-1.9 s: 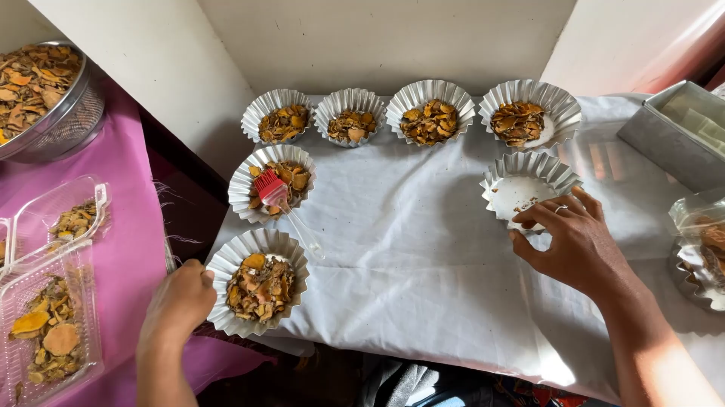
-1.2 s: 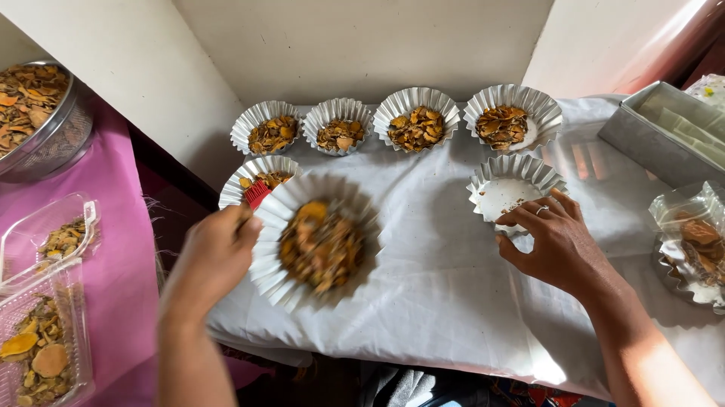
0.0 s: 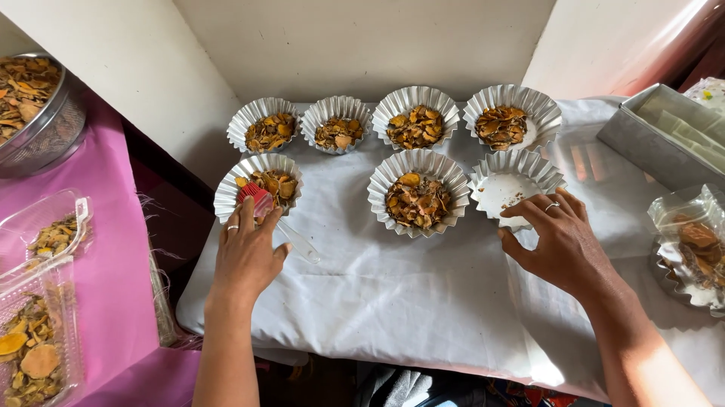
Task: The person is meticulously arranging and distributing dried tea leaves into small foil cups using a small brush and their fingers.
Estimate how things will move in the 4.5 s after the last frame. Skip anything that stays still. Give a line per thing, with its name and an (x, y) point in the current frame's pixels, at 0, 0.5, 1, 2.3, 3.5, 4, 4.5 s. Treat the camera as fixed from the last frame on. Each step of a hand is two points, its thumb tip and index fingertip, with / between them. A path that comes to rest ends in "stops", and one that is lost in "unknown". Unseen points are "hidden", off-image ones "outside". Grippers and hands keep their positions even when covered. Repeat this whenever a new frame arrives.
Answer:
red silicone brush with clear handle: (275, 223) (256, 199) (373, 226) (354, 167) (353, 162) (382, 170) (364, 187)
small dried orange slice: hidden hidden hidden (443, 168) (525, 188) hidden hidden
long dried orange slice: hidden hidden hidden hidden hidden (448, 175) (461, 153)
left hand: (286, 246)/(278, 208) (239, 201)/(256, 193) (402, 236)/(400, 228) (402, 159)/(406, 143) (401, 152)/(399, 137) (415, 165)/(415, 149) (424, 175)/(426, 160)
right hand: (504, 234)/(504, 216) (502, 231)/(504, 214) (445, 257)/(437, 242) (451, 173)/(447, 168) (433, 204)/(437, 193) (445, 170)/(448, 162) (472, 152)/(473, 145)

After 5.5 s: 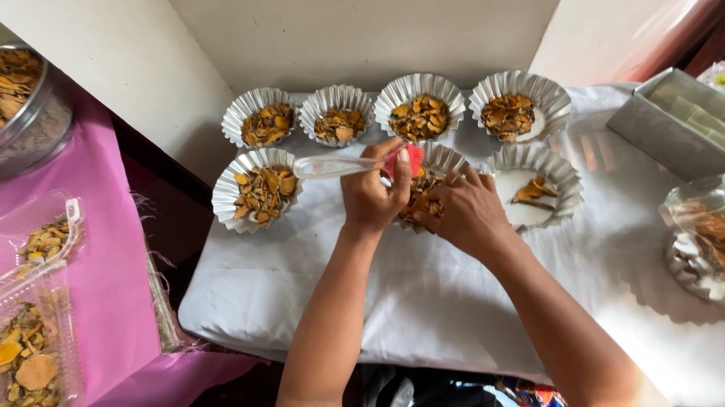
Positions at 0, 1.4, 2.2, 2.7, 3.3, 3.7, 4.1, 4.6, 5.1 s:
red silicone brush with clear handle: (360, 165) (339, 152) (375, 144) (363, 144) (376, 153) (365, 153) (361, 149) (358, 179) (368, 164)
thin dried orange slice: hidden (471, 140) (552, 168) (559, 180) hidden hidden hidden hidden hidden
oval dried orange slice: hidden hidden hidden (455, 207) (485, 157) (533, 180) (533, 180) hidden hidden
round dried tan slice: hidden hidden hidden hidden (430, 205) (430, 205) (449, 190) (474, 170) (509, 182)
left hand: (403, 153)/(403, 142) (392, 148)/(394, 143) (416, 151)/(414, 151) (406, 143)/(405, 139) (416, 156)/(418, 154) (409, 151)/(410, 146) (407, 148)/(406, 141) (406, 154)/(406, 138) (416, 150)/(411, 138)
right hand: (418, 217)/(430, 201) (485, 151)/(484, 147) (530, 170)/(540, 168) (443, 209)/(447, 204) (488, 154)/(483, 147) (502, 179)/(497, 166) (444, 192)/(440, 192) (477, 175)/(473, 164) (467, 195)/(457, 189)

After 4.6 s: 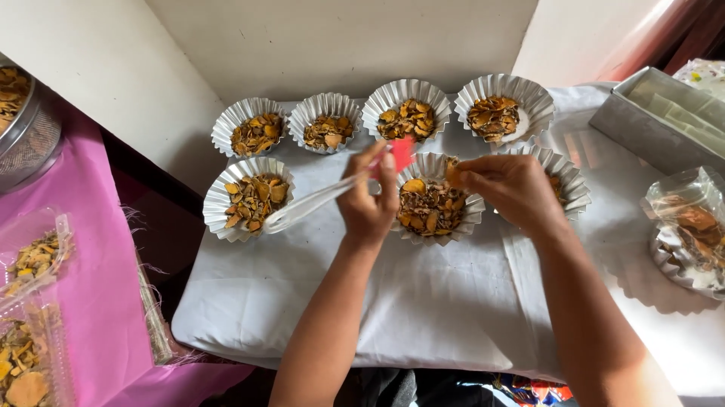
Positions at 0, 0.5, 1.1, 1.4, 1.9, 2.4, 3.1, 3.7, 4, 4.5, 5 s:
red silicone brush with clear handle: (342, 187) (351, 172) (344, 171) (358, 178) (350, 169) (350, 167) (362, 172) (354, 182) (364, 164) (357, 163) (355, 165)
round dried tan slice: (455, 174) (490, 184) (528, 195) hidden hidden hidden hidden hidden hidden hidden hidden
pale dried slice: hidden hidden hidden hidden hidden hidden (451, 160) (450, 162) (516, 211) hidden hidden
left hand: (388, 161)/(388, 145) (397, 157)/(392, 145) (391, 156)/(386, 145) (408, 169)/(410, 158) (394, 159)/(390, 148) (395, 156)/(391, 146) (409, 168)/(410, 158) (406, 168)/(407, 156) (408, 168)/(409, 160) (402, 162)/(401, 156) (401, 161)/(402, 155)
right hand: (459, 178)/(455, 168) (452, 199)/(442, 193) (434, 216)/(435, 210) (450, 185)/(447, 175) (540, 177)/(551, 179) (452, 205)/(447, 190) (445, 170)/(448, 159) (450, 171)/(451, 162) (504, 164)/(513, 154) (437, 200)/(449, 182) (438, 203)/(441, 196)

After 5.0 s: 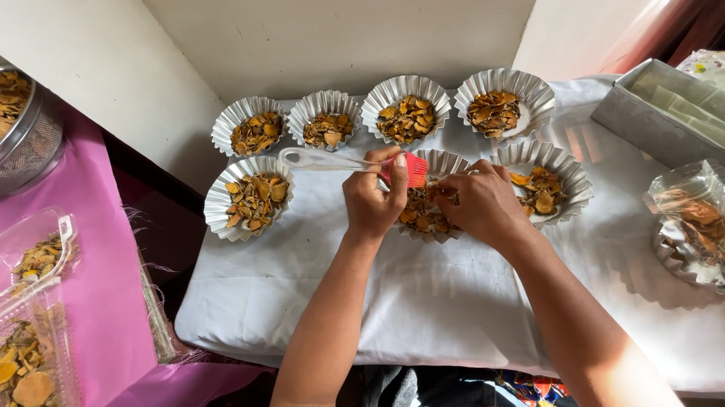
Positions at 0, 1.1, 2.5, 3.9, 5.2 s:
right hand: (438, 200)/(441, 193) (451, 171)/(449, 166) (446, 218)/(450, 213) (442, 169)/(445, 163) (470, 173)/(471, 165)

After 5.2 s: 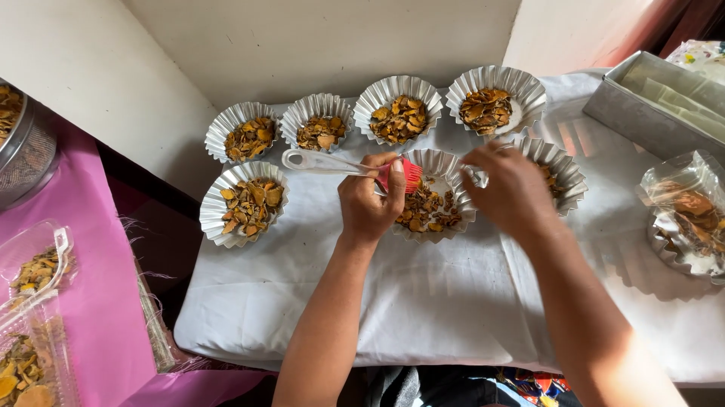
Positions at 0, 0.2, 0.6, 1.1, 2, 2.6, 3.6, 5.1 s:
right hand: (461, 173)/(461, 165) (421, 214)/(428, 203) (432, 206)/(434, 204) (430, 197)/(430, 192) (508, 176)/(503, 175) (530, 188)/(524, 189) (426, 214)/(425, 206) (432, 187)/(435, 179)

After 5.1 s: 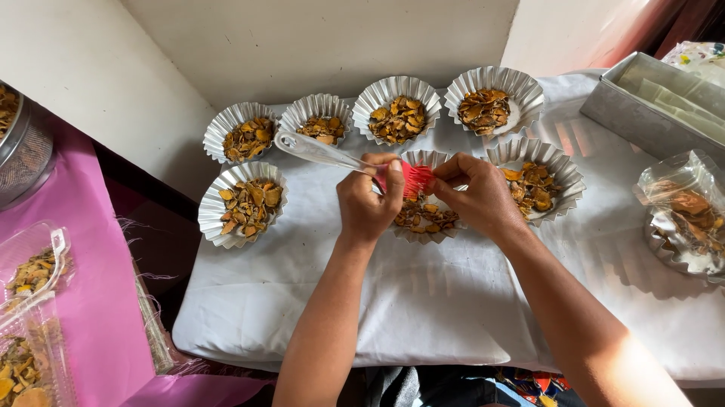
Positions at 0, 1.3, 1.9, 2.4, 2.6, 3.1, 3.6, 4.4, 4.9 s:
red silicone brush with clear handle: (353, 162) (361, 159) (362, 159) (359, 160) (359, 159) (360, 162) (354, 164) (342, 178) (351, 167)
right hand: (430, 187)/(433, 179) (510, 172)/(518, 174) (515, 186)/(518, 187) (420, 216)/(425, 202) (420, 227)/(426, 214) (429, 195)/(428, 191) (422, 178)/(425, 175) (434, 162)/(437, 161) (435, 163)/(435, 159)

